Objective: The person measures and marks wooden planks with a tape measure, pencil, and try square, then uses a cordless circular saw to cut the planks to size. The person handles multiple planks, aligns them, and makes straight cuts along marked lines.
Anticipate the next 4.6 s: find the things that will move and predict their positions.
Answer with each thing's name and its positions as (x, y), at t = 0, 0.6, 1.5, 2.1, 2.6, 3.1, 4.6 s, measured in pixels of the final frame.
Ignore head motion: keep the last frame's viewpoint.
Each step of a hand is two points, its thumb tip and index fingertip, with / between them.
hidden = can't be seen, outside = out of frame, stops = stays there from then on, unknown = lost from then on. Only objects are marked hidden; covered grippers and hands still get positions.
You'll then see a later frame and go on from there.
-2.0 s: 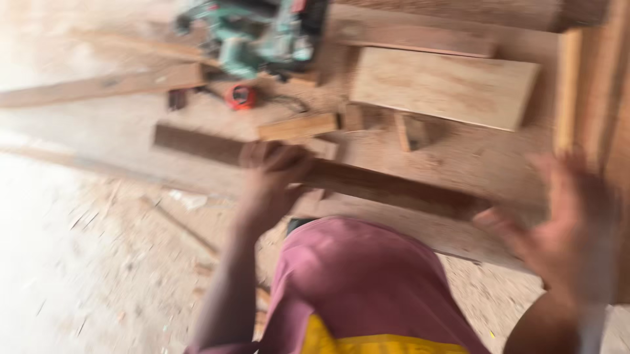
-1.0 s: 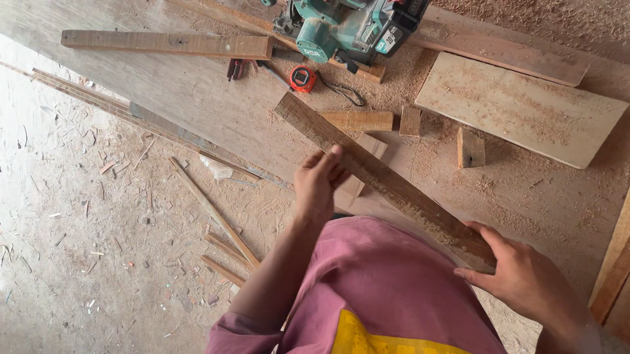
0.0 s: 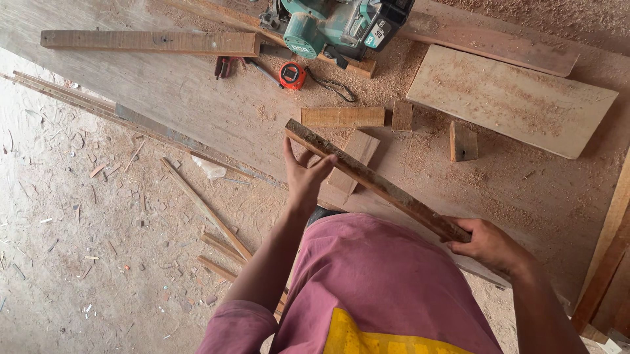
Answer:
long dark wooden plank: (394, 195) (363, 194) (384, 190) (403, 190) (409, 186) stops
orange tape measure: (291, 76) (291, 76) (291, 76) (291, 76) (291, 76) (285, 73) (308, 178)
left hand: (330, 155)/(287, 137) (289, 133)/(275, 134) (348, 156)/(331, 131) (351, 148)/(331, 145) (351, 142)/(342, 134) (284, 82)/(302, 67) (322, 180)/(315, 181)
right hand: (445, 248)/(443, 237) (428, 232)/(430, 211) (535, 188)/(572, 169) (439, 215)/(443, 184) (446, 203)/(451, 178) (413, 214)/(442, 193) (531, 241)/(526, 242)

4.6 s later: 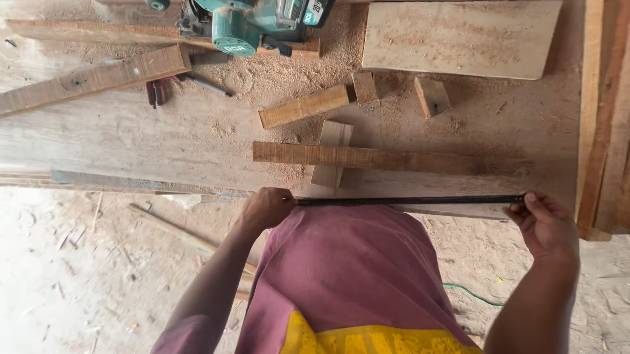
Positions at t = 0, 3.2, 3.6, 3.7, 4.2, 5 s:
orange tape measure: (281, 204) (230, 138) (238, 153) (233, 149) (209, 154) (223, 198)
left hand: (296, 201)/(290, 204) (237, 134)/(226, 137) (239, 137)/(232, 141) (236, 140)/(231, 144) (215, 154)/(214, 155) (219, 197)/(218, 197)

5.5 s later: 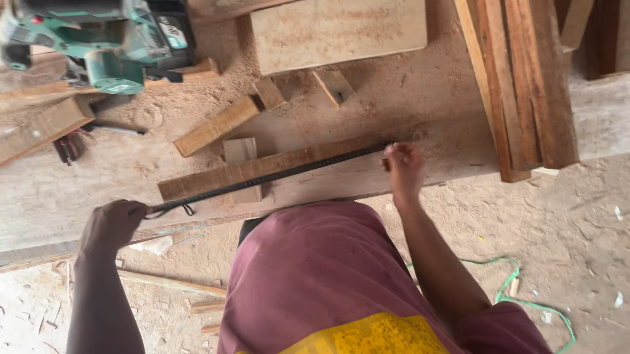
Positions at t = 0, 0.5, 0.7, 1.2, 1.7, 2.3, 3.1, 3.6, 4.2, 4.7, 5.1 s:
orange tape measure: (138, 213) (150, 197) (146, 195) (146, 199) (146, 201) (138, 208) (141, 200) (142, 198) (137, 199) stops
left hand: (146, 213)/(146, 211) (160, 197)/(158, 196) (158, 195)/(156, 195) (161, 191)/(157, 195) (156, 195)/(154, 197) (138, 207)/(143, 205) (143, 197)/(153, 196) (140, 195)/(151, 194) (140, 197)/(149, 196) (139, 196)/(151, 194) (155, 194)/(143, 198)
right hand: (389, 148)/(394, 146) (397, 142)/(403, 137) (397, 139)/(400, 137) (399, 127)/(404, 129) (390, 133)/(396, 136) (385, 135)/(392, 138) (388, 132)/(395, 137) (388, 129)/(396, 132) (388, 128)/(396, 133) (387, 129)/(395, 132) (380, 127)/(387, 126)

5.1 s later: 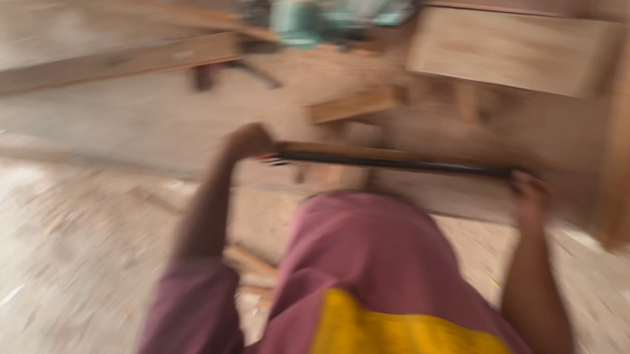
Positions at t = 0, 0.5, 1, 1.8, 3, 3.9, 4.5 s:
orange tape measure: (263, 154) (274, 153) (312, 146) (329, 143) (293, 127) (276, 155) (262, 152)
gray marking pen: (259, 73) (259, 73) (259, 73) (259, 73) (259, 73) (443, 154) (566, 205)
left hand: (276, 152)/(263, 152) (270, 149)/(264, 153) (283, 148)/(270, 149) (298, 147)/(278, 152) (302, 134)/(296, 121) (291, 151)/(273, 160) (280, 150)/(268, 149)
right hand: (520, 166)/(525, 167) (521, 172)/(524, 176) (527, 171)/(529, 179) (537, 171)/(535, 176) (339, 85)/(342, 63) (448, 151)/(452, 136) (576, 185)/(572, 179)

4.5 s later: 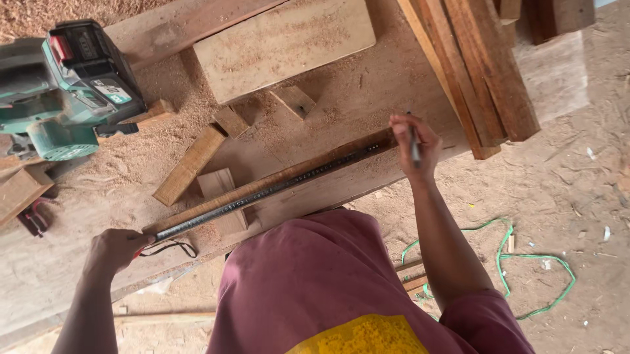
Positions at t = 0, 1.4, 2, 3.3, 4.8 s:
orange tape measure: (138, 250) (106, 256) (101, 257) (233, 151) (294, 183)
gray marking pen: (413, 141) (400, 146) (395, 144) (402, 159) (336, 154)
left hand: (153, 237)/(146, 241) (139, 239)/(124, 252) (138, 239)/(121, 255) (247, 136)/(241, 136) (291, 168)/(279, 145)
right hand: (400, 124)/(397, 119) (379, 148)/(385, 151) (378, 149)/(384, 151) (384, 155)/(385, 128) (300, 153)/(299, 159)

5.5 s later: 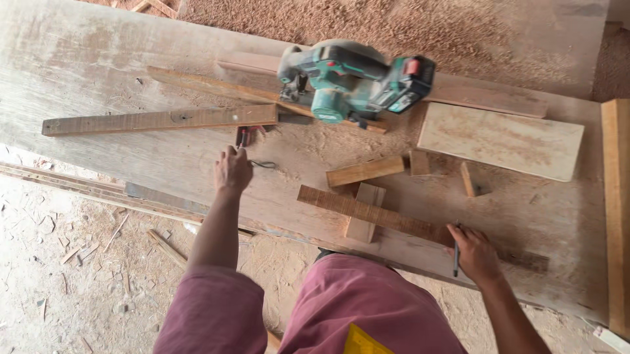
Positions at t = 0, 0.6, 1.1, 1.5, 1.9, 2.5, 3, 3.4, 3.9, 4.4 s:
long dark wooden plank: (418, 228) (353, 213) (336, 210) (329, 210) (329, 210) (330, 212) (327, 213) stops
orange tape measure: (234, 169) (208, 166) stops
gray marking pen: (457, 252) (376, 230) (406, 242) (487, 283) (478, 278) (437, 276) (428, 275) (424, 276) (446, 281) (479, 232)
red-handled try square: (250, 134) (244, 128) (233, 140) (369, 230) (422, 267) (423, 248) (426, 242) (425, 242) (425, 244) (429, 245)
left hand: (254, 159)/(243, 151) (243, 132)/(222, 128) (217, 150)/(220, 154) (350, 230)/(359, 215) (404, 265)/(415, 247) (409, 251)/(436, 222) stops
right hand: (440, 245)/(447, 220) (366, 225)/(379, 197) (401, 224)/(427, 211) (485, 257)/(487, 253) (471, 254)/(489, 248) (425, 254)/(428, 250) (418, 264)/(441, 246) (425, 261)/(441, 245) (447, 257)/(458, 246) (458, 216)/(459, 220)

